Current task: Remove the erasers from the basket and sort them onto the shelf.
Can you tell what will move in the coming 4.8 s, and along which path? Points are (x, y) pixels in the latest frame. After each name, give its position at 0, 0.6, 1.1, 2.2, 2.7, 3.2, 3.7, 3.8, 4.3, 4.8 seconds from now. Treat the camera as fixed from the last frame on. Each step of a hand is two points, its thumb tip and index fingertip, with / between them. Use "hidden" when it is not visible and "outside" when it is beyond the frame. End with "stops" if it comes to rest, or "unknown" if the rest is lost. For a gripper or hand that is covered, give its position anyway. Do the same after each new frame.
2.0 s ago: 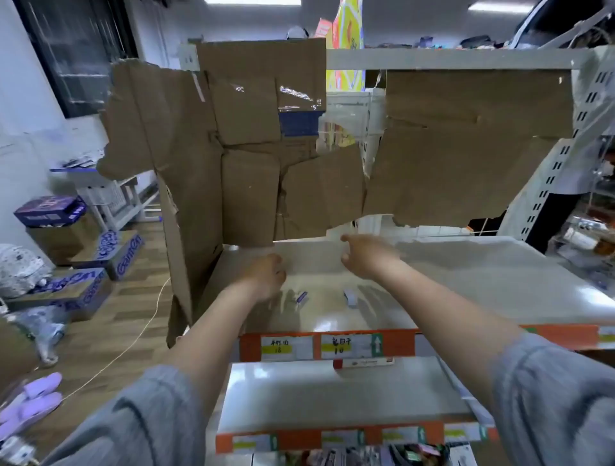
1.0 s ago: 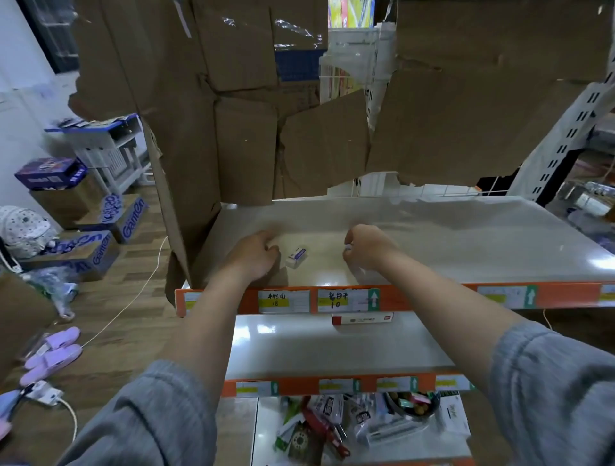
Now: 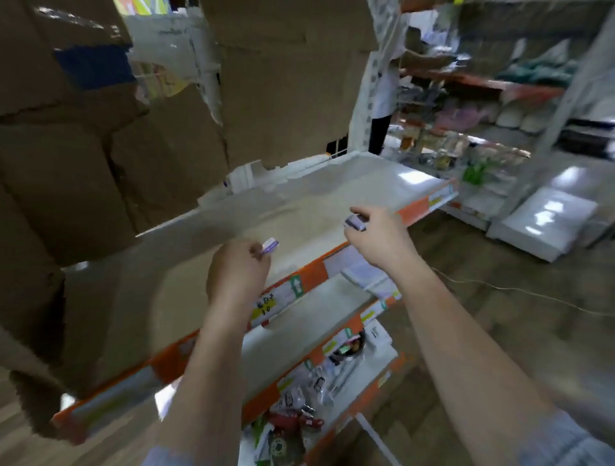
white eraser with blue sleeve: (269, 247) outside hidden hidden hidden hidden hidden hidden hidden hidden
light blue pencil sharpener: (356, 223) outside hidden hidden hidden hidden hidden hidden hidden hidden
left hand: (261, 253)/(261, 266) outside unknown
right hand: (352, 222)/(352, 214) outside unknown

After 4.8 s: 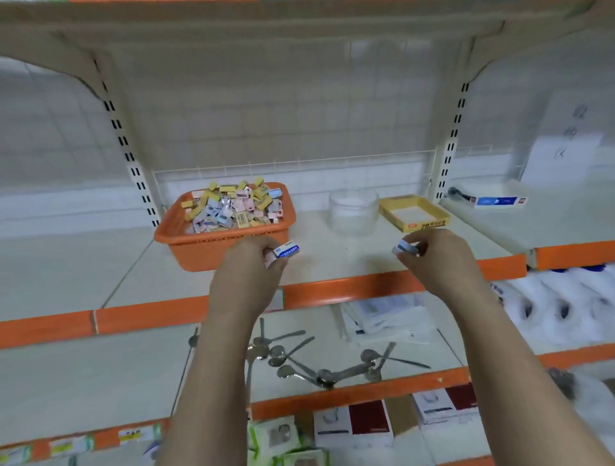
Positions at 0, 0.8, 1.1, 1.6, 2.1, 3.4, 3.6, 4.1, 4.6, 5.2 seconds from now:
white eraser with blue sleeve: (283, 252) (316, 216) (322, 212) (389, 203) (499, 208) (515, 222) stops
light blue pencil sharpener: (406, 248) (360, 244) stops
yellow 2B eraser: hidden hidden hidden hidden hidden hidden hidden (260, 185) (259, 183) (288, 178)
left hand: (284, 252)/(280, 241) (318, 218)/(312, 212) (322, 214)/(318, 206) (391, 202)/(387, 199) (502, 205)/(494, 202) (315, 177)/(312, 171) (258, 185)/(258, 179) (207, 198)/(209, 191) (204, 196)/(206, 190) (245, 180)/(245, 178)
right hand: (398, 245)/(400, 240) (355, 247)/(355, 248) (369, 232)/(366, 226) (463, 213)/(462, 208) (561, 203)/(557, 195) (411, 196)/(408, 185) (352, 197)/(351, 185) (273, 194)/(268, 187) (267, 204)/(256, 198) (290, 177)/(287, 178)

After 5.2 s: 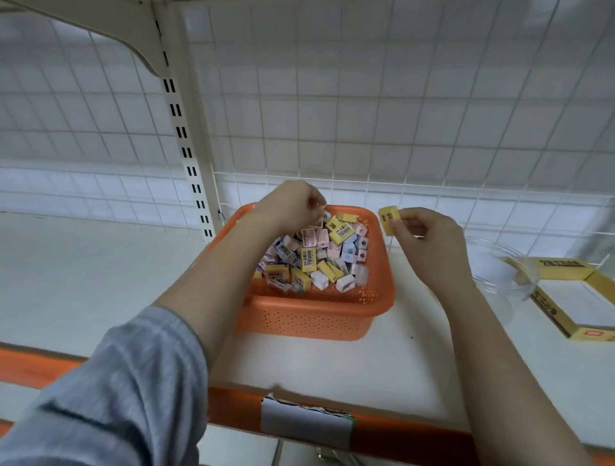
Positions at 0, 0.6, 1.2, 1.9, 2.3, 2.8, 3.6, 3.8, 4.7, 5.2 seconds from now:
yellow 2B eraser: (389, 219) (420, 235) (445, 251) outside outside outside stops
yellow 2B eraser: (347, 218) (350, 218) (352, 211) (551, 312) (614, 342) outside outside stops
left hand: (323, 207)/(324, 201) (352, 219)/(350, 207) (349, 204)/(346, 196) (532, 299)/(534, 294) (591, 326)/(589, 320) outside (429, 240)/(434, 242) (330, 227)/(339, 226) (258, 221)/(269, 218) (268, 199)/(276, 198)
right hand: (393, 219)/(387, 217) (426, 237)/(421, 234) (450, 246)/(443, 248) outside outside outside (565, 298)/(553, 280) (456, 267)/(450, 251) (337, 296)/(340, 289) (320, 247)/(333, 238)

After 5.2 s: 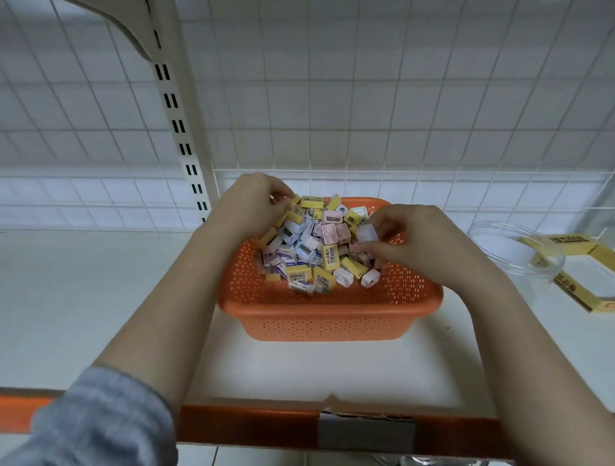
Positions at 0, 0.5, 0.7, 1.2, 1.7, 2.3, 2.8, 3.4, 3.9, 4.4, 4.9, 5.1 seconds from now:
pale blue pencil sharpener: (366, 234) (381, 233) (381, 235) (403, 231) (558, 278) (558, 364) stops
yellow 2B eraser: (293, 201) (295, 199) (291, 196) (301, 192) (431, 243) (528, 310) (613, 311) outside stops
left hand: (287, 197)/(293, 194) (306, 201)/(289, 189) (290, 197)/(282, 200) (309, 186)/(311, 192) (427, 238)/(434, 247) (532, 304)/(520, 287) outside outside (541, 268)/(547, 258) (305, 225)/(313, 220) (284, 224)/(290, 218) (282, 228)/(291, 224)
right hand: (356, 245)/(366, 234) (376, 246)/(383, 226) (374, 246)/(381, 226) (394, 236)/(399, 227) (546, 280)/(546, 264) (547, 372)/(537, 352) outside outside outside (420, 237)/(419, 219) (330, 189)/(348, 200) (322, 198)/(339, 203)

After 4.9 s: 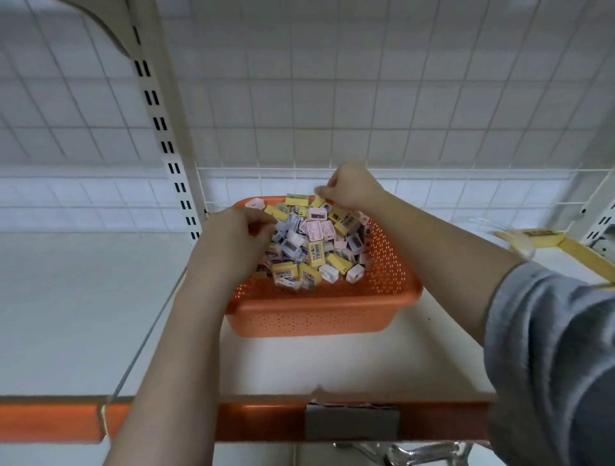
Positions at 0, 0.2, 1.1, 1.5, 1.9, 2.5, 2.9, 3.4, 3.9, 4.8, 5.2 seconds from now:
yellow 2B eraser: (318, 200) (316, 203) (360, 192) (395, 211) (396, 213) (508, 243) outside outside stops
yellow 2B eraser: (297, 201) (297, 201) (297, 201) (300, 200) (301, 190) (400, 233) (562, 303) (599, 318) (581, 315) stops
left hand: (269, 221)/(275, 215) (267, 225)/(276, 220) (292, 196)/(292, 182) (299, 203)/(297, 190) (303, 194)/(299, 175) (403, 241)/(398, 219) (572, 308)/(551, 283) (611, 324)/(585, 301) (590, 319)/(565, 302) (331, 221)/(329, 211) (284, 226)/(284, 218)
right hand: (314, 187)/(333, 197) (306, 196)/(324, 201) (364, 189)/(362, 195) (401, 207)/(396, 207) (405, 210)/(400, 206) (520, 242)/(511, 239) outside outside outside (439, 237)/(434, 226) (349, 225)/(348, 201)

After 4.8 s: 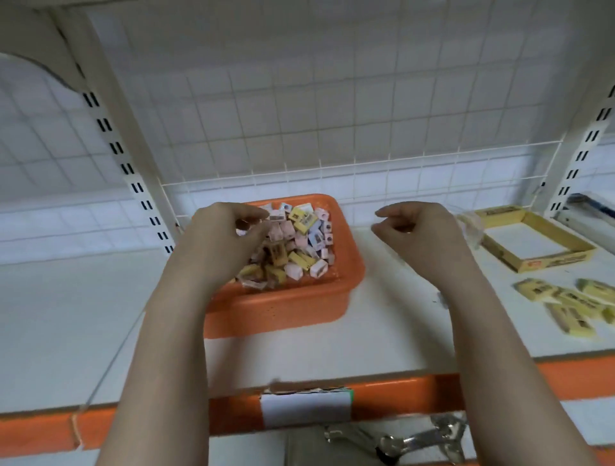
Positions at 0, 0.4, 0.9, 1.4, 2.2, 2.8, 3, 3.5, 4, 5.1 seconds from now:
yellow 2B eraser: (298, 214) (298, 214) (293, 212) (312, 196) (345, 213) (506, 239) (597, 255) (575, 277) hidden hidden
pink pencil sharpener: (277, 215) (277, 215) (277, 215) (277, 215) (273, 198) (396, 229) (500, 268) (554, 294) (434, 319) (415, 318)
left hand: (268, 219)/(270, 211) (228, 229)/(232, 222) (220, 227)/(227, 217) (258, 204)/(261, 198) (274, 200)/(272, 192) (388, 232)/(391, 222) (496, 264)/(491, 259) (540, 290)/(534, 282) (427, 310)/(417, 303) (225, 224)/(238, 221)
right hand: (377, 223)/(372, 214) (305, 223)/(304, 200) (307, 226)/(291, 211) (306, 203)/(309, 195) (338, 218)/(340, 200) (493, 245)/(501, 224) (590, 263)/(588, 241) (581, 281)/(566, 266) (582, 271)/(567, 264) (301, 213)/(308, 212)

